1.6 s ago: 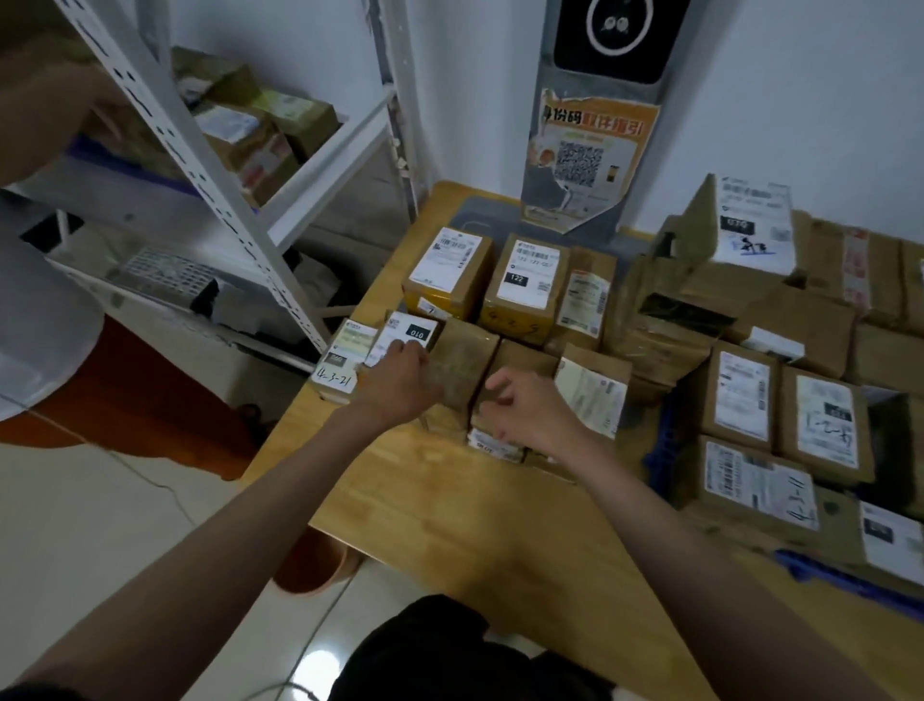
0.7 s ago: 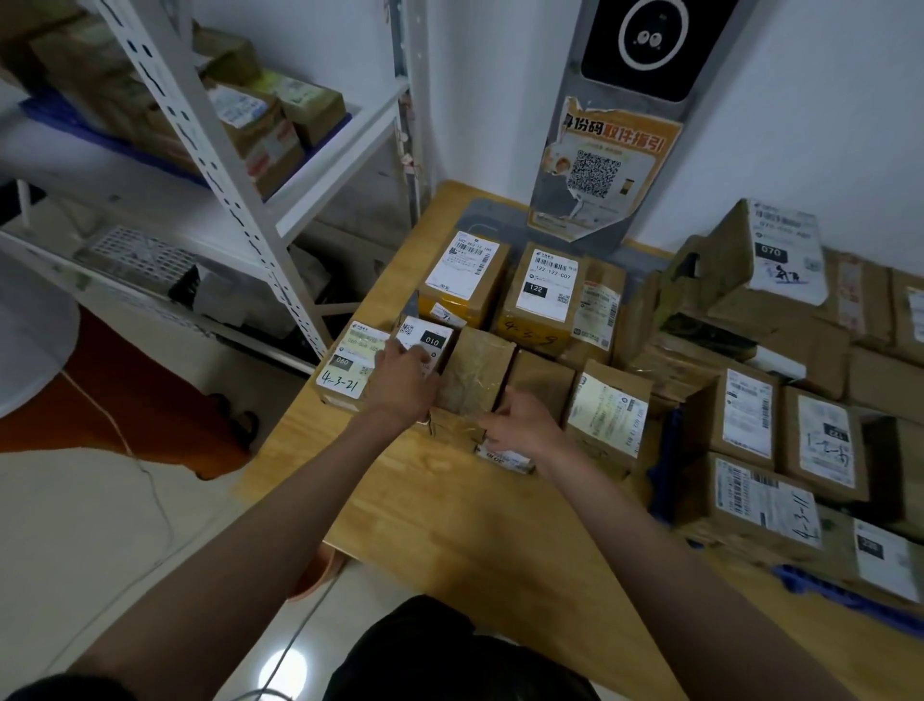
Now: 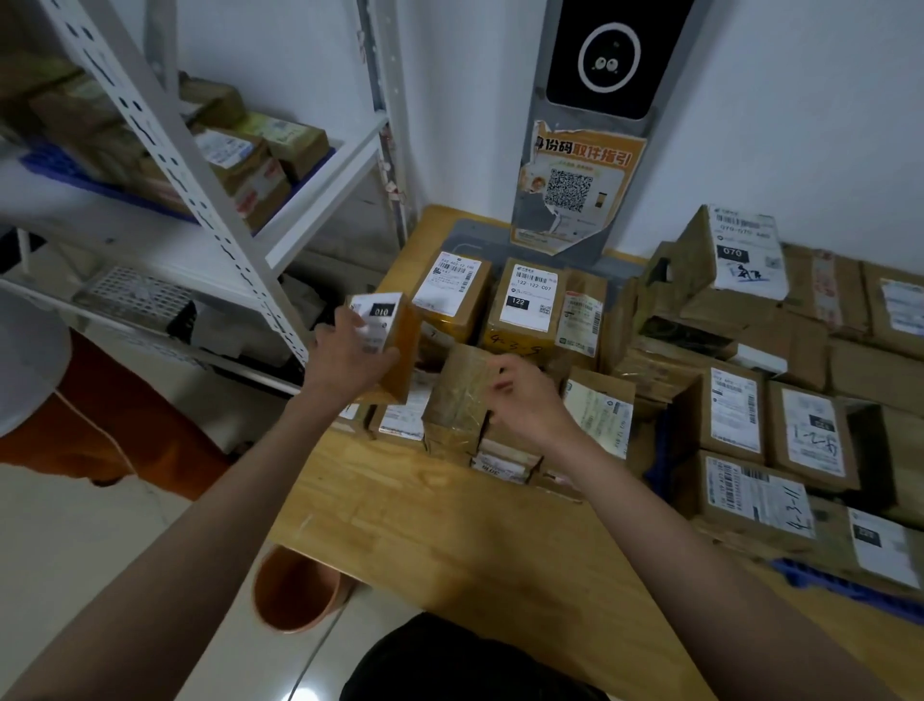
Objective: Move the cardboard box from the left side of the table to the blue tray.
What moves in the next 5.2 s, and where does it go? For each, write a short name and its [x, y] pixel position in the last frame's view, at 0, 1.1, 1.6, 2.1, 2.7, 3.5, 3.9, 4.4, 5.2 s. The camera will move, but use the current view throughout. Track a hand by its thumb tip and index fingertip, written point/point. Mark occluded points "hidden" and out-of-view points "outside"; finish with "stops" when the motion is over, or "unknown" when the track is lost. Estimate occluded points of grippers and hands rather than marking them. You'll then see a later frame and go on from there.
small cardboard box with orange tape: [383, 344] [852, 473] outside outside outside [911, 439] [909, 445] [880, 455] [880, 455]
left hand: [397, 354]/[359, 322] [843, 553]/[801, 443] outside outside [881, 495]/[869, 431] [844, 493]/[844, 426] [846, 494]/[844, 427] [882, 483]/[875, 432] [913, 477]/[904, 439]
right hand: [478, 386]/[482, 362] [826, 537]/[869, 481] outside outside outside outside [908, 464]/outside outside outside

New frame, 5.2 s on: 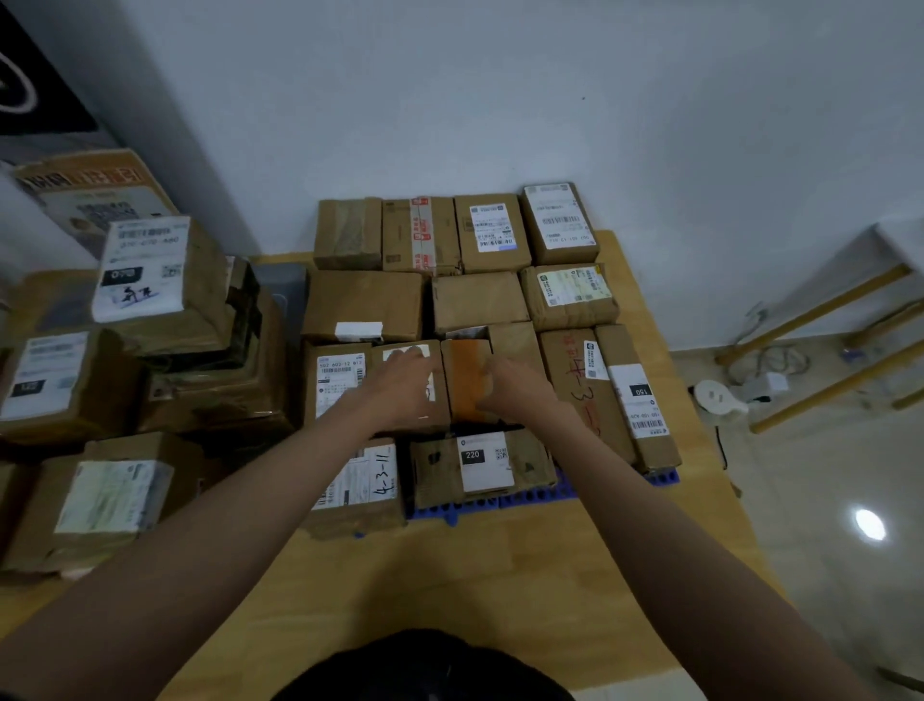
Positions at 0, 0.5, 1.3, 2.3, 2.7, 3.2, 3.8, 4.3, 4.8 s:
clear-taped cardboard box with 032 label: outside outside outside outside outside outside [181, 500] [155, 513] [36, 585]
cardboard box with pale yellow label: [118, 491] [118, 491] [118, 491] [118, 491] [118, 491] [118, 493] [118, 496] [115, 498] [35, 540]
left hand: [443, 406]/[444, 370] [313, 455]/[310, 416] outside outside outside outside [72, 548]/[104, 498] [77, 566]/[114, 493] outside/[32, 524]
right hand: [476, 401]/[480, 376] [334, 462]/[337, 408] outside outside outside outside/[47, 493] [116, 523]/[240, 487] [77, 542]/[212, 494] outside/[93, 565]

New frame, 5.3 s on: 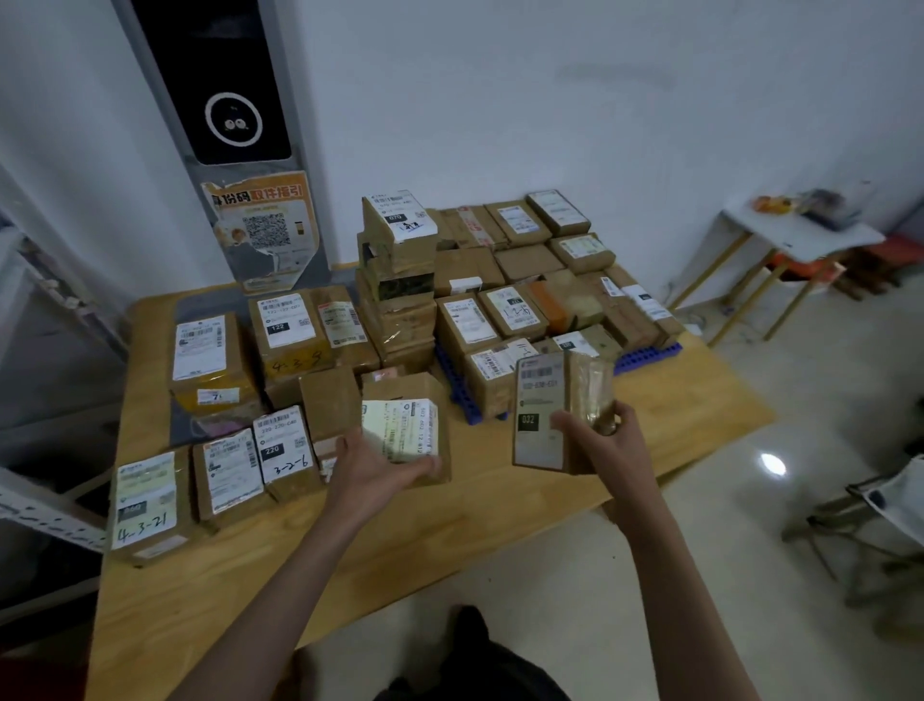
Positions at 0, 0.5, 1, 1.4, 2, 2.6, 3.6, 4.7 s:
clear-taped cardboard box with 032 label: [563, 411] [733, 434] [828, 435] [800, 374] [719, 291] [628, 206] [557, 181] [562, 176]
cardboard box with pale yellow label: [406, 429] [549, 404] [655, 411] [651, 341] [613, 279] [555, 224] [526, 210] [525, 192]
left hand: [442, 462]/[386, 430] [596, 438]/[523, 397] [713, 441]/[633, 406] [701, 360]/[635, 335] [655, 283]/[601, 278] [594, 223]/[546, 224] [556, 206]/[515, 203] [544, 192]/[507, 187]
right hand: [552, 415]/[599, 394] [727, 435]/[760, 424] [822, 437]/[839, 428] [798, 378]/[810, 371] [720, 293]/[726, 293] [637, 203]/[640, 208] [572, 170]/[572, 184] [573, 175]/[578, 177]

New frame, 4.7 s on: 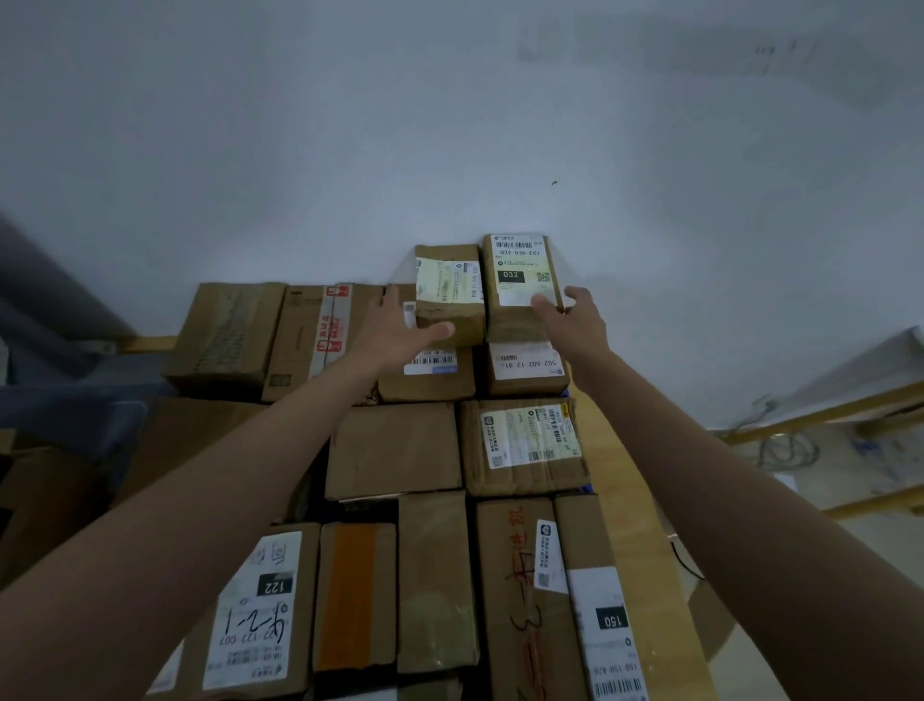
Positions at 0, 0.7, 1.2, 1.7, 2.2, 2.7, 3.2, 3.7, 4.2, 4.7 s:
left hand: [454, 323]/[400, 283] [283, 547]/[277, 460] outside unknown
right hand: [538, 294]/[564, 286] [435, 521]/[438, 422] outside unknown

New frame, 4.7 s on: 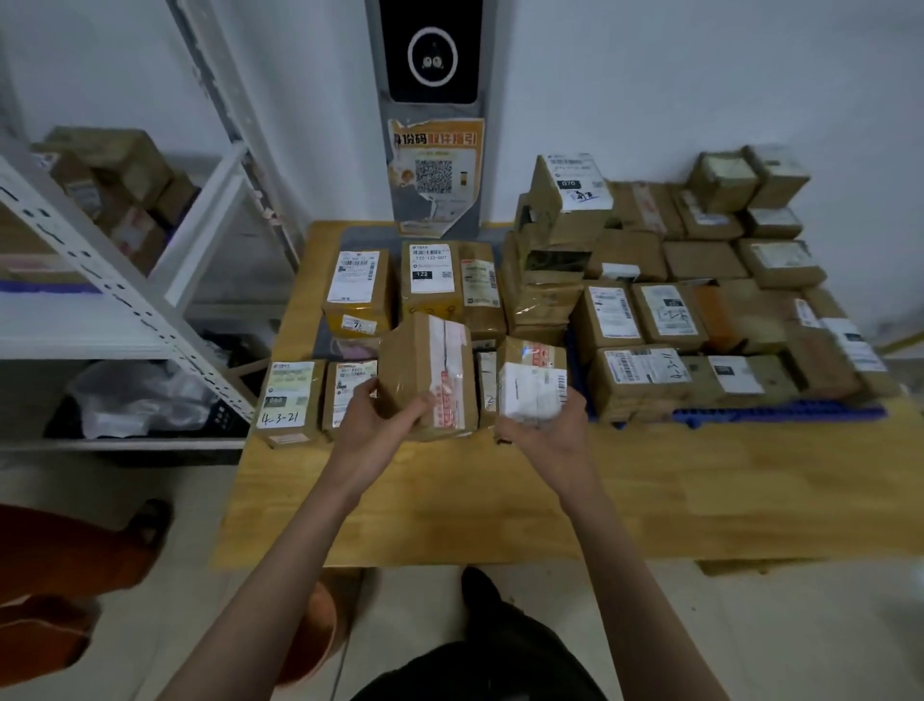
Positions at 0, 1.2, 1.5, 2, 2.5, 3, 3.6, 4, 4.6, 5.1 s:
cardboard box marked 4-3-2: [429, 374] [725, 459] [792, 484] [828, 481] [835, 383] [809, 332] [773, 306] [766, 308] [780, 306] [763, 269]
small box with white label and red-printed tape: [531, 382] [788, 471] [841, 489] [901, 492] [917, 413] [884, 361] [780, 296] [773, 303] stops
left hand: [432, 392]/[397, 375] [772, 515]/[710, 462] [850, 544]/[771, 459] [857, 519]/[791, 448] [857, 401]/[793, 353] [834, 343]/[770, 310] [805, 315]/[739, 292] [794, 316]/[736, 293] [801, 317]/[749, 300] [779, 285]/[740, 266]
right hand: [490, 426]/[534, 393] [799, 524]/[831, 492] [878, 550]/[897, 504] outside outside [895, 365]/[921, 366] [791, 302]/[823, 296] [784, 305]/[819, 301] [829, 317]/[817, 316] [801, 281]/[797, 273]

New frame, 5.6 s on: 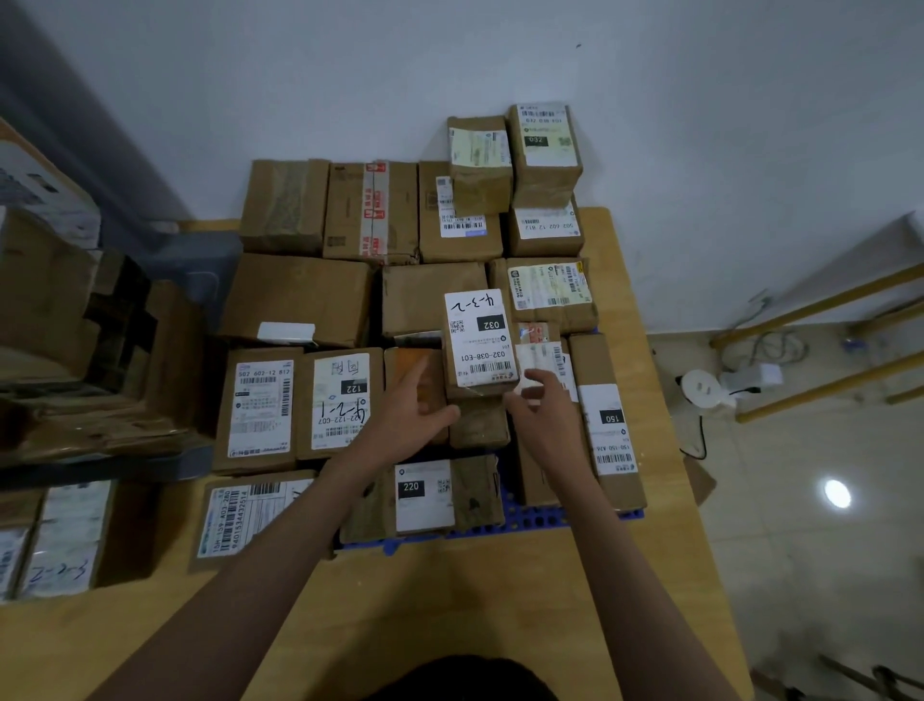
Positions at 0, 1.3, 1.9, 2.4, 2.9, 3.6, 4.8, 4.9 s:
small cardboard box marked 2-2-3: [12, 546] [12, 546] [12, 546] [12, 546] [12, 546] [46, 560] outside outside
small white-labelled box marked 2-2: [79, 538] [79, 538] [79, 538] [79, 538] [79, 538] [121, 547] [63, 611] [54, 622]
left hand: [459, 404]/[434, 352] outside/[103, 632] outside outside outside outside/[14, 511] outside outside
right hand: [507, 390]/[525, 368] [260, 675]/[257, 594] outside/[99, 662] outside outside/[76, 514] [31, 615]/[109, 540] outside/[85, 600] outside/[75, 617]

